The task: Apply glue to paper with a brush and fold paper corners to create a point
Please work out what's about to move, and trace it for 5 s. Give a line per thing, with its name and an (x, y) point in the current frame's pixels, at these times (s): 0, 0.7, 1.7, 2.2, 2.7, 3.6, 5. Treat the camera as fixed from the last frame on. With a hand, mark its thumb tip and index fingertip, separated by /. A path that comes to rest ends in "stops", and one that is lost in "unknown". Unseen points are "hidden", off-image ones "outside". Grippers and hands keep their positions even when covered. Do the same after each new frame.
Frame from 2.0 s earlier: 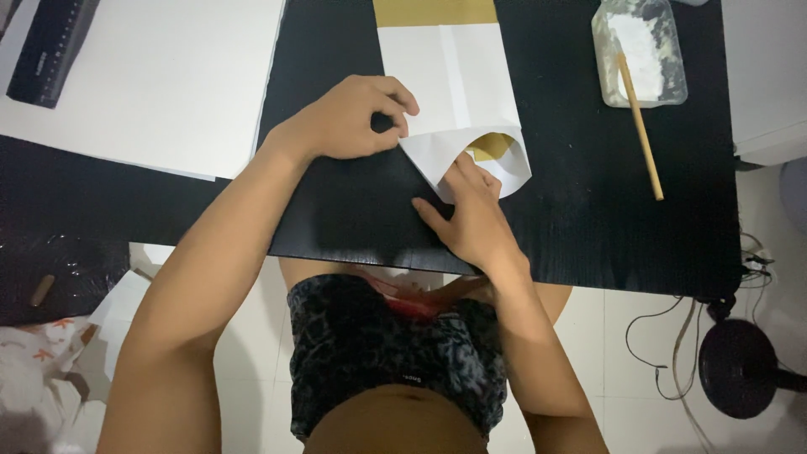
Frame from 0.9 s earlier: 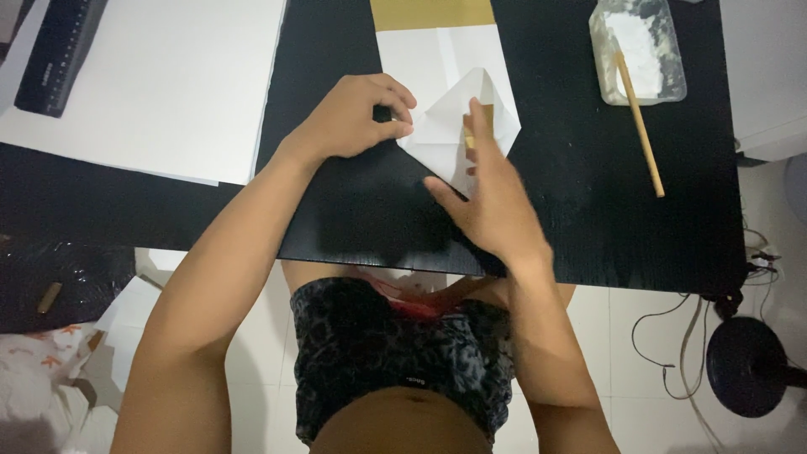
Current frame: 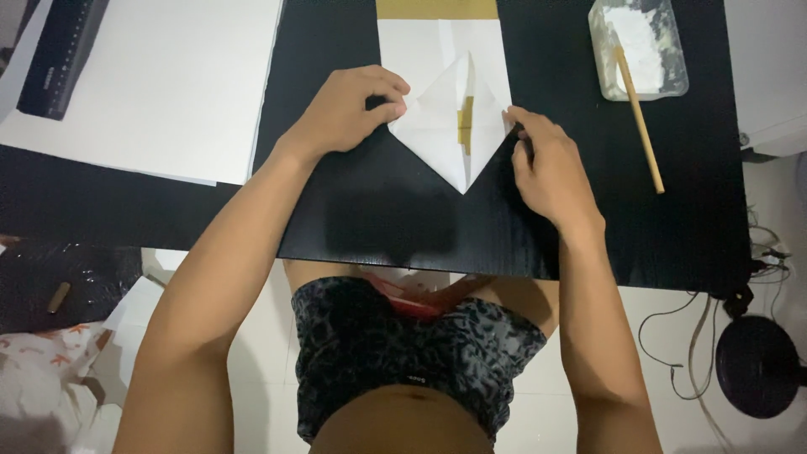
right hand: (522, 145)/(507, 113) (424, 153)/(454, 106) (410, 168)/(418, 159) (416, 163)/(427, 107) (437, 169)/(474, 98) (510, 162)/(504, 131) (431, 209)/(445, 162)

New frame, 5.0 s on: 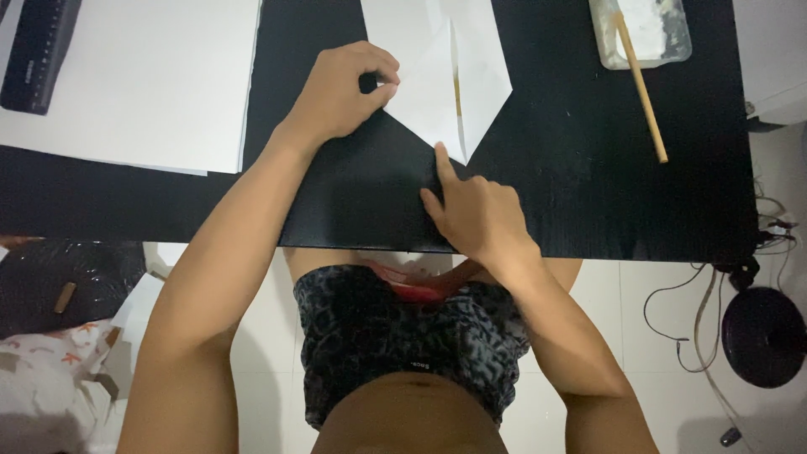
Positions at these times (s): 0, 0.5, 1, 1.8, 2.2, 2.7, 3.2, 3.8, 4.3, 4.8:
white and gold folded paper bag: (441, 66) (440, 65) (439, 69) (438, 63) (440, 59) (443, 63) (437, 55) (437, 70) (434, 56) (422, 29)
right hand: (425, 194)/(438, 145) (467, 184)/(479, 136) (488, 162)/(491, 119) (732, 220)/(740, 225) outside outside (431, 31)/(439, 32) (397, 86)/(408, 83) (424, 51)/(440, 44) (476, 15)/(479, 24)

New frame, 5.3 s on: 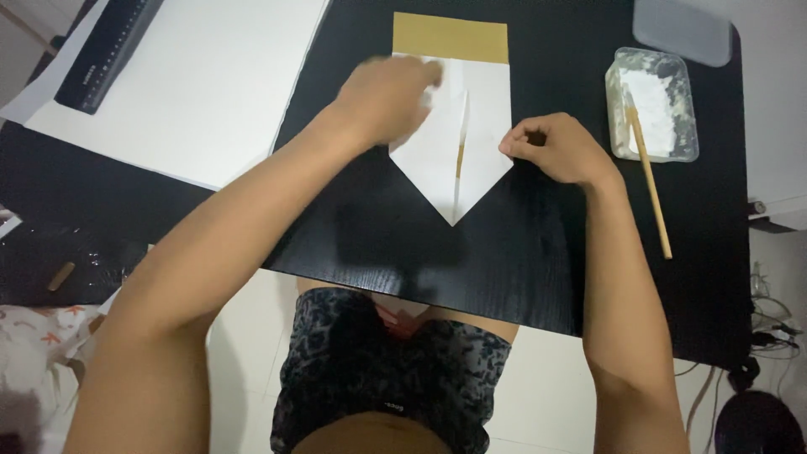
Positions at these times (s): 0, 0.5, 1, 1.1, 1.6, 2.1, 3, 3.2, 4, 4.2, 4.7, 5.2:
white and gold folded paper bag: (451, 111) (455, 131) (455, 125) (456, 123) (451, 114) (454, 108) (455, 109) (456, 109) (455, 109) (456, 108) (457, 107) (463, 110)
left hand: (429, 104)/(435, 89) (496, 137)/(490, 109) (490, 133)/(487, 105) (484, 126)/(481, 97) (469, 96)/(457, 65) (455, 85)/(454, 92) (468, 87)/(468, 90) (466, 85)/(466, 90) (468, 85)/(471, 89) (468, 87)/(469, 90) (423, 129)/(402, 120) (423, 137)/(416, 138)
right hand: (501, 146)/(503, 155) (499, 145)/(500, 151) (501, 143)/(502, 152) (501, 144)/(504, 154) (501, 146)/(504, 155) (503, 144)/(504, 153) (505, 144)/(505, 153) (505, 145)/(505, 152) (506, 145)/(504, 152) (506, 144)/(504, 152) (507, 144)/(507, 153) (483, 84)/(490, 86)

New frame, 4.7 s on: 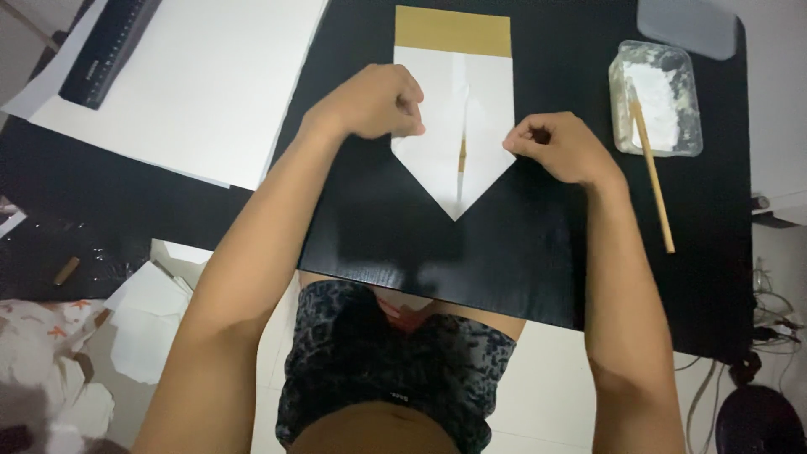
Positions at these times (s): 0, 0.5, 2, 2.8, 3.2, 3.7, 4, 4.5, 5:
white and gold folded paper bag: (454, 105) (460, 108) (464, 103) (463, 132) (464, 118) (464, 105) stops
left hand: (419, 127)/(398, 119) (420, 136)/(413, 137) (415, 130)/(428, 117) (496, 131)/(488, 120) (486, 115)/(484, 84) (483, 91)/(476, 56) (481, 84)/(479, 51) (493, 82)/(487, 63) (423, 138)/(431, 118)
right hand: (505, 142)/(505, 151) (481, 81)/(488, 83) (506, 143)/(506, 144) (505, 145)/(504, 149) (509, 146)/(506, 149) (512, 142)/(508, 149) (511, 141)/(508, 147) (511, 145)/(509, 151) (515, 137)/(514, 144)

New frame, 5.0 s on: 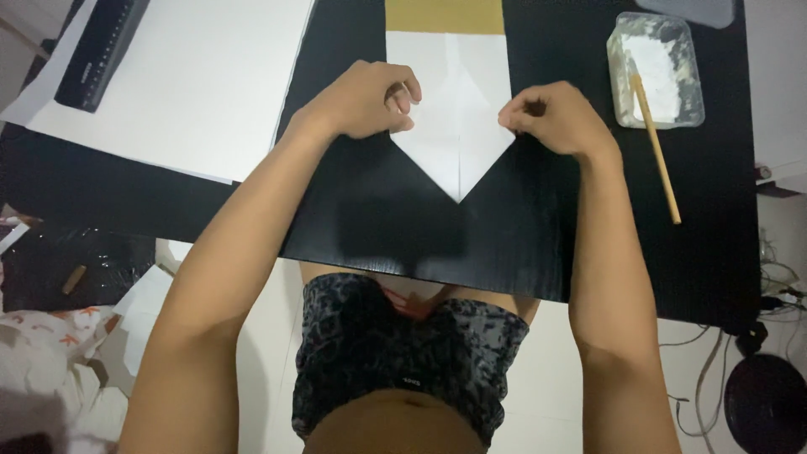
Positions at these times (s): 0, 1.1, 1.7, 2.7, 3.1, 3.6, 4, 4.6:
left hand: (409, 125)/(416, 104) (410, 120)/(419, 104) (410, 117)/(417, 105) (412, 103)/(417, 112) (410, 109)/(417, 103) (420, 113)/(419, 100) (425, 104)/(422, 105) (431, 98)/(431, 94)
right hand: (503, 118)/(502, 125) (441, 235)/(455, 185) (464, 212)/(489, 166) (510, 131)/(503, 114) (500, 114)/(500, 101) (489, 114)/(494, 101) (489, 105)/(489, 100) (489, 103)/(489, 101)

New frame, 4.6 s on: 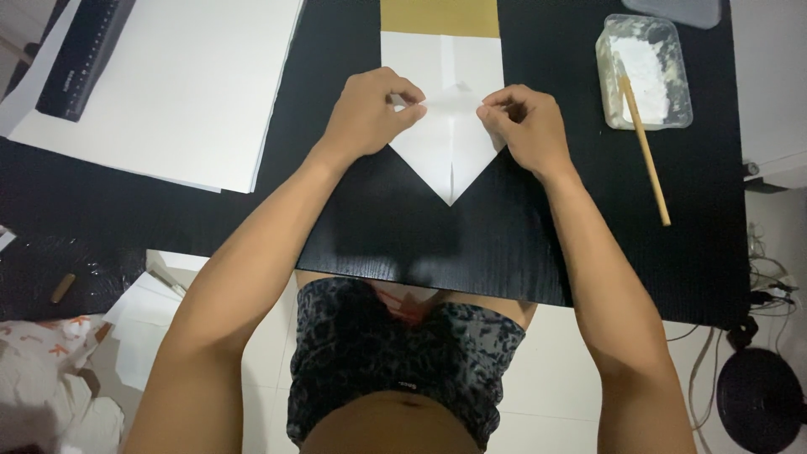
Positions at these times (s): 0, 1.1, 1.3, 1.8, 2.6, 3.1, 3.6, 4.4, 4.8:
right hand: (482, 110)/(482, 108) (453, 154)/(453, 150) (417, 163)/(402, 148) (457, 198)/(441, 182) (495, 121)/(495, 97) (473, 105)/(474, 105) (476, 106)/(478, 104) (478, 106)/(481, 105) (480, 101)/(480, 96)

